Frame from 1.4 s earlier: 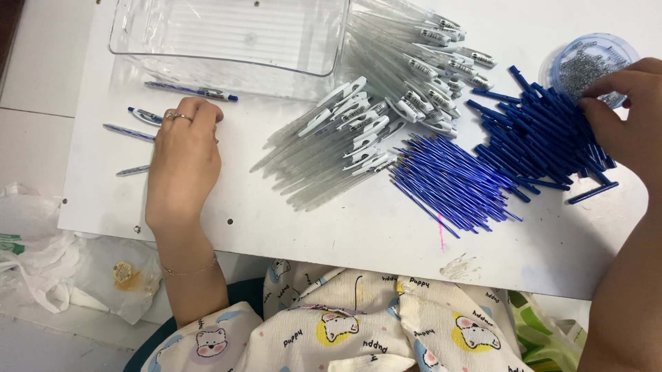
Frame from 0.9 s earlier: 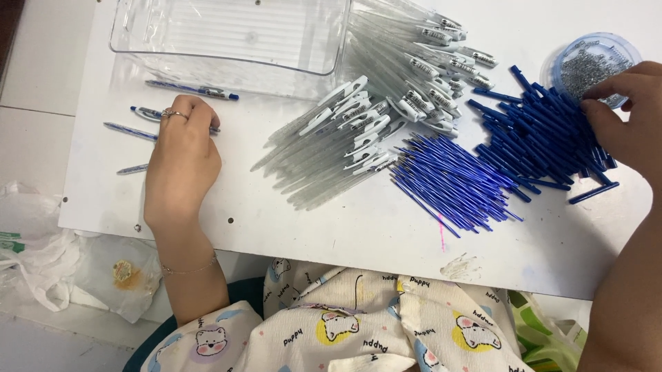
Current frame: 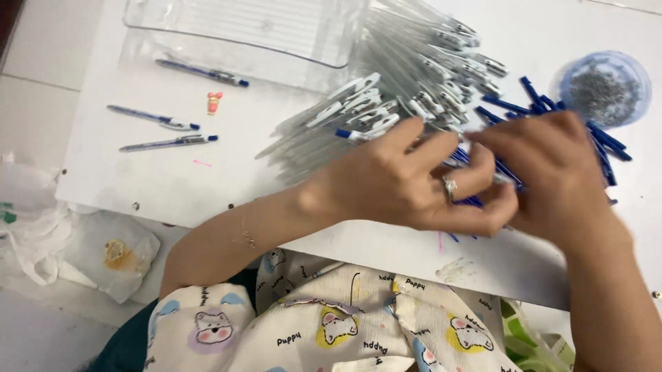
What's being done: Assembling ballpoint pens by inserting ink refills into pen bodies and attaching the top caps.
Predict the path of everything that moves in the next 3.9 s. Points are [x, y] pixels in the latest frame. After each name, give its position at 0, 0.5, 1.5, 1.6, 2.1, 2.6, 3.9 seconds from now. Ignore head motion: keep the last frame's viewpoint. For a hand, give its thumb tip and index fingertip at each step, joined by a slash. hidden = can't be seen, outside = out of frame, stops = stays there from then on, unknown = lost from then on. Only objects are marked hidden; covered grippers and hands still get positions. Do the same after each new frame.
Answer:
clear pen body with white clip: [426, 157] [430, 202] [413, 113] [402, 106] hidden hidden [340, 92]
blue pen plunger cap: [344, 133] hidden hidden [478, 153] [481, 134] [512, 113] hidden
blue ink refill: hidden hidden [401, 108] [395, 98] hidden hidden [451, 210]
left hand: [477, 163]/[506, 187] [452, 273]/[482, 238] [383, 106]/[350, 77] [376, 91]/[345, 59] unknown
right hand: [499, 165]/[470, 142] [427, 189]/[432, 175] [481, 138]/[498, 151] [470, 147]/[495, 161] [488, 135]/[507, 151] [516, 122]/[539, 128] [565, 129]/[571, 128]

